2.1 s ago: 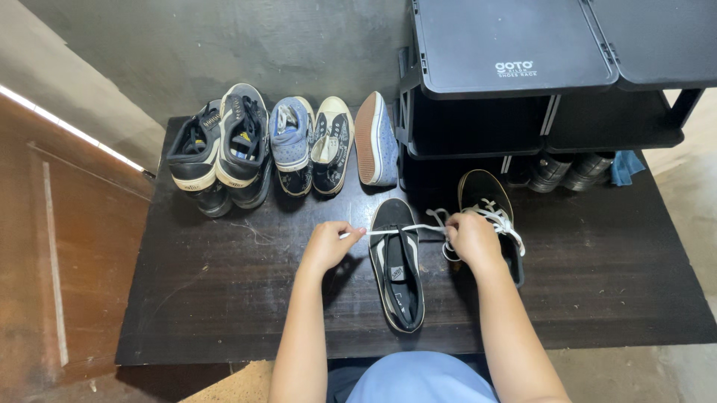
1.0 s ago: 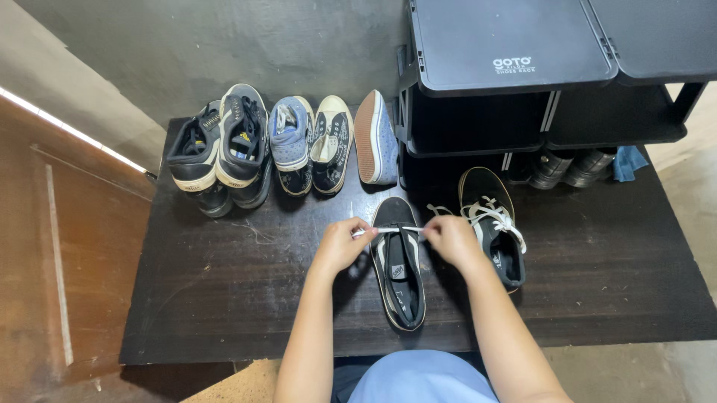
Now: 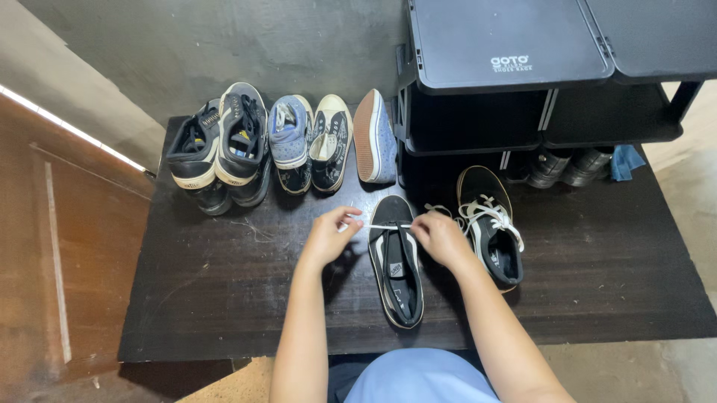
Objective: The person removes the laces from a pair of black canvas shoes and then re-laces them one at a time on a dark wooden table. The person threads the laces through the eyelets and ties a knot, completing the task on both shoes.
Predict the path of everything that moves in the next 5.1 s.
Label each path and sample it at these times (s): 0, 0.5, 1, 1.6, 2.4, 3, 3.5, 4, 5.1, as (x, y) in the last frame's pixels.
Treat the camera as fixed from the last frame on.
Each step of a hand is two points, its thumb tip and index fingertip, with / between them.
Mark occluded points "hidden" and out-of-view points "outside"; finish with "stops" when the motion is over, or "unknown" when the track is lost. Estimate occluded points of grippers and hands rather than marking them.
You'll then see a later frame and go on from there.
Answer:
white shoelace: (399, 227) (377, 218) (394, 216) (397, 225) (450, 226) (447, 228) (448, 229) (448, 230) (388, 224)
left hand: (360, 224)/(358, 213) (380, 221)/(378, 208) (370, 219)/(369, 210) (391, 230)/(381, 218) (384, 228)/(377, 212) (380, 226)/(372, 219) (380, 227)/(373, 220) (380, 225)/(375, 216) (342, 235)/(338, 219)
right hand: (416, 228)/(418, 226) (386, 222)/(383, 199) (407, 213)/(408, 206) (399, 222)/(400, 220) (396, 226)/(399, 221) (393, 229)/(394, 225) (390, 230)/(392, 226) (389, 231)/(391, 224) (396, 233)/(399, 212)

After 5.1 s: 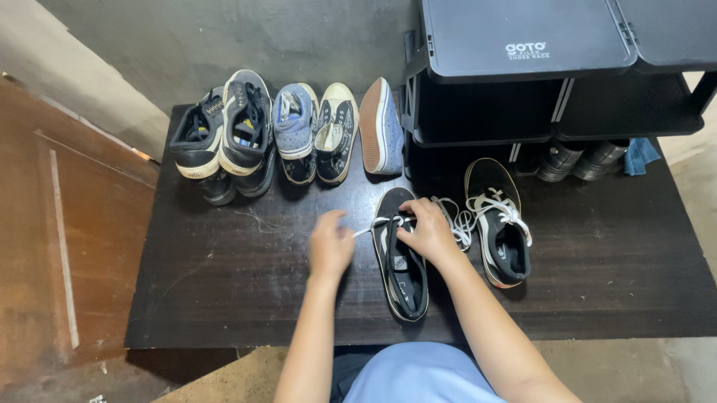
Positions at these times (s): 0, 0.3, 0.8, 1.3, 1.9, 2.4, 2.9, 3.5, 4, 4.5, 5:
black canvas sneaker with white stripe: (400, 255) (400, 256) (399, 255) (401, 256) (400, 257) (394, 248) (397, 248) (380, 255) stops
white shoelace: (392, 221) (396, 221) (392, 220) (400, 222) (397, 222) (400, 214) (412, 211) (391, 217) (341, 213) (351, 224) (368, 221)
left hand: (345, 230)/(341, 214) (372, 221)/(375, 214) (364, 224)/(360, 213) (389, 215)/(382, 230) (380, 218)/(381, 226) (376, 213)/(377, 222) (356, 186)/(357, 198) (369, 192)/(374, 197) (304, 181)/(310, 191) (345, 216)/(320, 196) (360, 215)/(350, 221)
right hand: (400, 229)/(404, 209) (402, 229)/(407, 211) (403, 227)/(410, 215) (409, 225)/(413, 223) (408, 224)/(417, 229) (409, 219)/(416, 225) (434, 199)/(433, 207) (380, 235)/(386, 208) (364, 229)/(360, 216) (363, 226)/(363, 216) (365, 227)/(367, 213)

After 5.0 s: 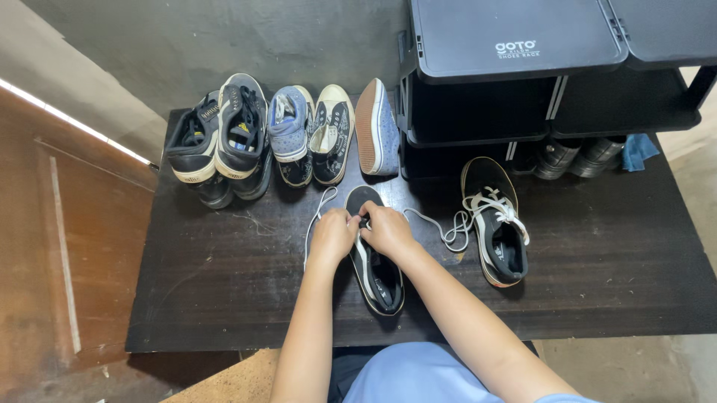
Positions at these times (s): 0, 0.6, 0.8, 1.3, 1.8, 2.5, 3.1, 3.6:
black canvas sneaker with white stripe: (374, 253) (376, 250) (378, 250) (388, 256) (391, 257) (397, 254) (398, 261) (402, 254)
white shoelace: (365, 223) (374, 215) (379, 216) (389, 218) (394, 215) (377, 190) (405, 210) (398, 211)
left hand: (358, 217)/(348, 223) (348, 211)/(349, 222) (357, 212)/(355, 224) (380, 216)/(374, 223) (396, 201)/(385, 205) (334, 178)/(341, 183) (412, 225)/(410, 203) (382, 214)/(382, 216)
right hand: (362, 229)/(364, 214) (370, 229)/(391, 211) (376, 221)/(400, 223) (393, 200)/(399, 208) (399, 217)/(397, 207) (420, 199)/(414, 202) (414, 211)/(412, 207) (412, 215)/(420, 182)

